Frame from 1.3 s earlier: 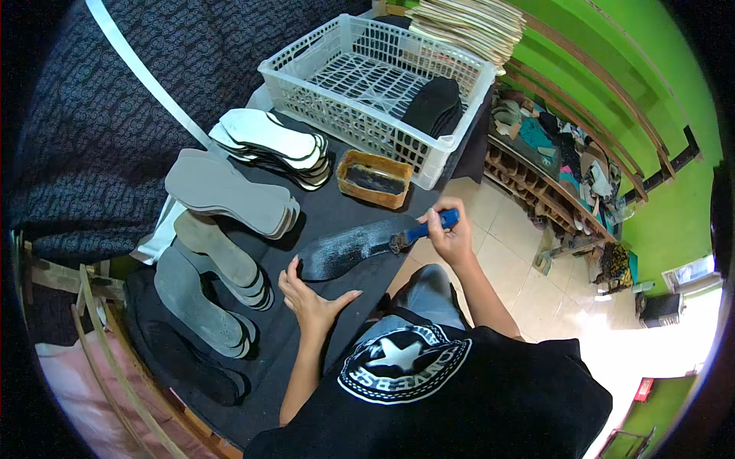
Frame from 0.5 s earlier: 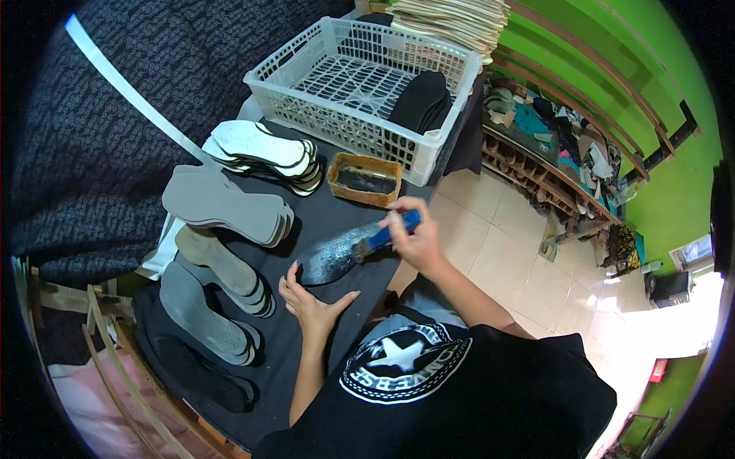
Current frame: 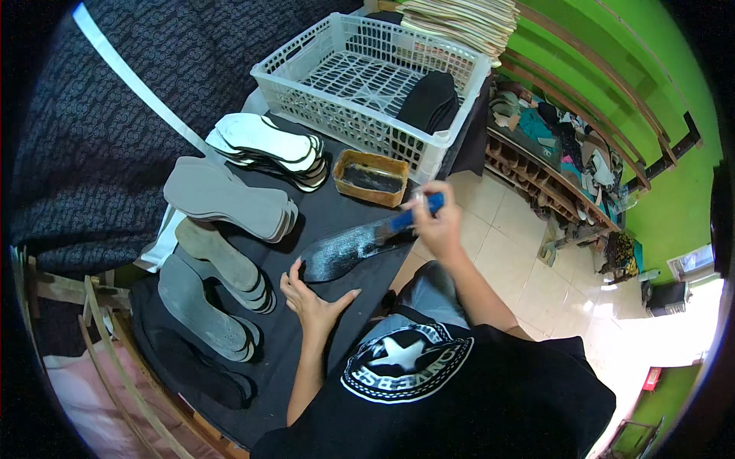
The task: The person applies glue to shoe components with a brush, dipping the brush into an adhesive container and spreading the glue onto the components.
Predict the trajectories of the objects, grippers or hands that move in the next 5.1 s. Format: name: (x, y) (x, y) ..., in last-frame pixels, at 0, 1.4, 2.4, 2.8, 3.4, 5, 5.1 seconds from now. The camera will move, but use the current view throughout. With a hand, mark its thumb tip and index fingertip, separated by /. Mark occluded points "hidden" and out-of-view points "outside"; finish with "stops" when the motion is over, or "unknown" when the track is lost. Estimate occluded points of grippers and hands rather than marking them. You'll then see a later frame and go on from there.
blue-handled glue brush: (408, 217) (434, 207) (418, 208) (385, 233) (331, 231) (383, 220) (348, 233)
black shoe sole: (358, 244) (358, 244) (358, 243) (345, 249) stops
left hand: (354, 293)/(297, 263) (353, 295)/(296, 265) (354, 293)/(297, 263) (345, 285)/(287, 264) (297, 280)/(283, 267) (292, 280)/(285, 266) (289, 278)/(284, 264)
right hand: (415, 198)/(421, 192) (447, 188)/(451, 188) (433, 192)/(438, 191) (396, 213)/(402, 209) (331, 209)/(340, 203) (397, 198)/(405, 197) (364, 216)/(371, 209)

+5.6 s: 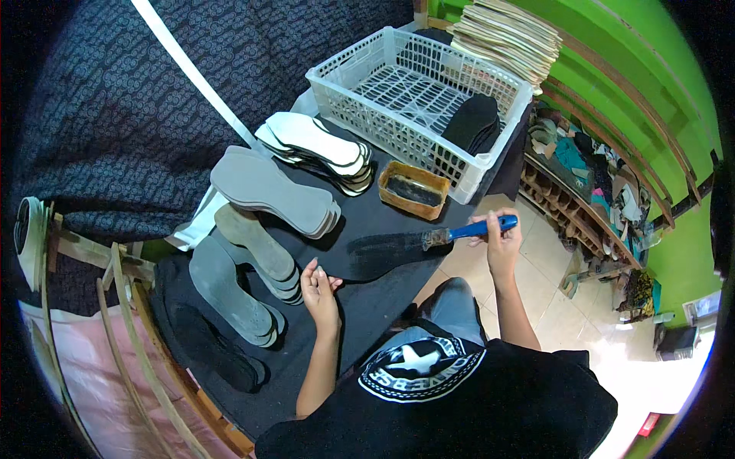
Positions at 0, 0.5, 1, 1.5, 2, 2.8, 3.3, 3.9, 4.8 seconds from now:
blue-handled glue brush: (467, 231) (444, 192) (451, 193) (443, 194) stops
black shoe sole: (387, 251) (388, 250) (393, 249) (472, 33) (486, 81) (462, 129) (470, 122) stops
left hand: (320, 271)/(317, 261) (320, 268)/(326, 268) (355, 198)/(361, 199) outside (505, 26)/(501, 31) (484, 80)/(482, 85) (426, 73)/(419, 66) (206, 314)/(205, 305) (172, 325)/(173, 320)
right hand: (489, 216)/(493, 214) (463, 189)/(464, 182) (482, 201)/(486, 183) (537, 175)/(531, 163) (543, 156)/(533, 148) (540, 137)/(528, 130) (504, 123)/(499, 103) (311, 326)/(295, 312) (290, 374)/(283, 363)

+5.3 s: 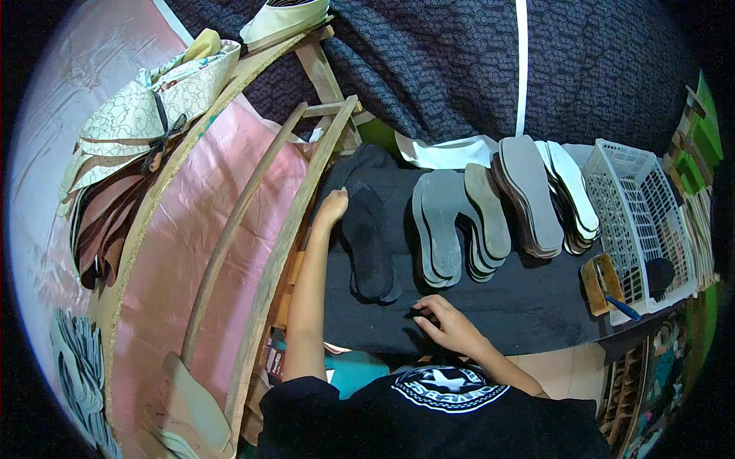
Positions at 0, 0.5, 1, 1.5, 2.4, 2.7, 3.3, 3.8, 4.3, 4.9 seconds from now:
black shoe sole: (367, 243) (367, 243) (367, 237) (368, 243) (581, 274) (559, 280) (544, 314) stops
left hand: (345, 189)/(344, 200) (347, 183)/(348, 188) (350, 167)/(343, 176) (348, 178)/(340, 183) (581, 219)/(573, 223) (529, 237)/(524, 244) (490, 342)/(477, 315) (492, 351)/(475, 323) (484, 356)/(478, 315) (510, 287)/(484, 296)
right hand: (419, 322)/(421, 309) (403, 322)/(406, 304) (414, 325)/(417, 308) (417, 334)/(419, 318) (507, 372)/(502, 365) (549, 365)/(545, 360) (619, 330)/(635, 320) (620, 310)/(625, 304) (623, 310)/(628, 303) (627, 314)/(633, 306)

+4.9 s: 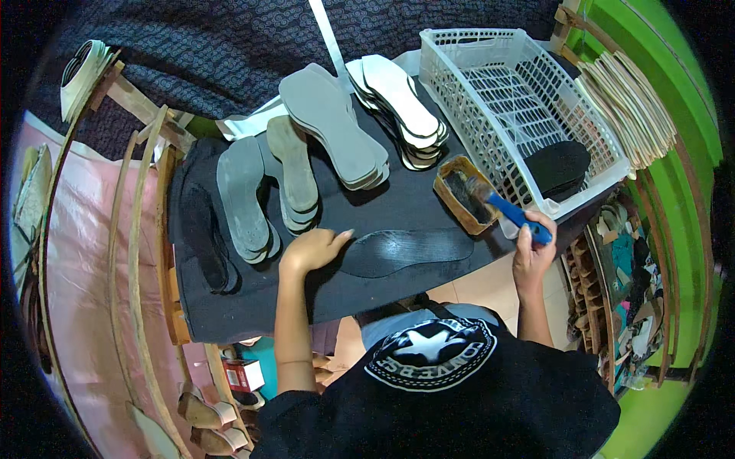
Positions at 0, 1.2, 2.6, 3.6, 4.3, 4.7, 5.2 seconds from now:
blue-handled glue brush: (506, 210) (427, 257) (441, 241) (440, 236) (378, 242) (399, 224) (391, 219)
left hand: (347, 233)/(329, 251) (337, 274)/(328, 265) (332, 285)/(327, 265) stops
right hand: (519, 225)/(525, 213) (458, 258)/(459, 246) (458, 226)/(456, 226) (457, 222)/(455, 220) (393, 230)/(397, 225) (412, 213)/(417, 208) (397, 207)/(404, 203)

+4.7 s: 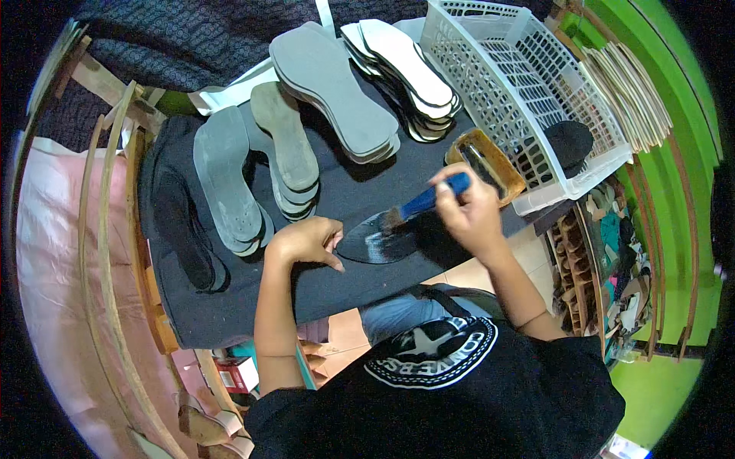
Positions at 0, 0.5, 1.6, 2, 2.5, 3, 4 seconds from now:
blue-handled glue brush: (421, 202) (415, 197) (473, 200) (475, 212) (471, 223) (449, 226) (473, 245)
black shoe sole: (409, 234) (409, 235) (411, 231) (415, 232) (409, 233) (388, 225) (390, 211)
left hand: (338, 272)/(327, 248) (337, 272)/(328, 248) (336, 272)/(326, 248) (343, 252)/(333, 250) (332, 249)/(337, 246) (302, 215)/(308, 220) (297, 200)/(298, 186)
right hand: (436, 190)/(439, 184) (421, 183)/(428, 178) (488, 177)/(491, 181) (488, 192)/(490, 195) (486, 209)/(488, 208) (457, 227)/(465, 215) (465, 248)/(484, 237)

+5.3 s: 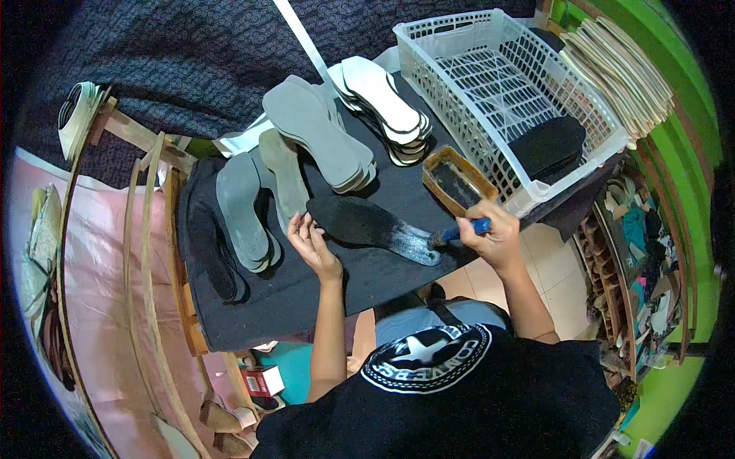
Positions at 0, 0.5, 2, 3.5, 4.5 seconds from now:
blue-handled glue brush: (458, 232) (441, 222) (459, 257) (469, 253) (492, 206)
left hand: (313, 230)/(298, 216) (318, 232)/(300, 214) (318, 233)/(303, 213) (314, 230)/(299, 213) (313, 217)/(323, 192)
right hand: (454, 222)/(470, 221) (432, 221)/(453, 215) (454, 254)/(467, 250) (475, 248)/(482, 246) (503, 219)/(511, 211)

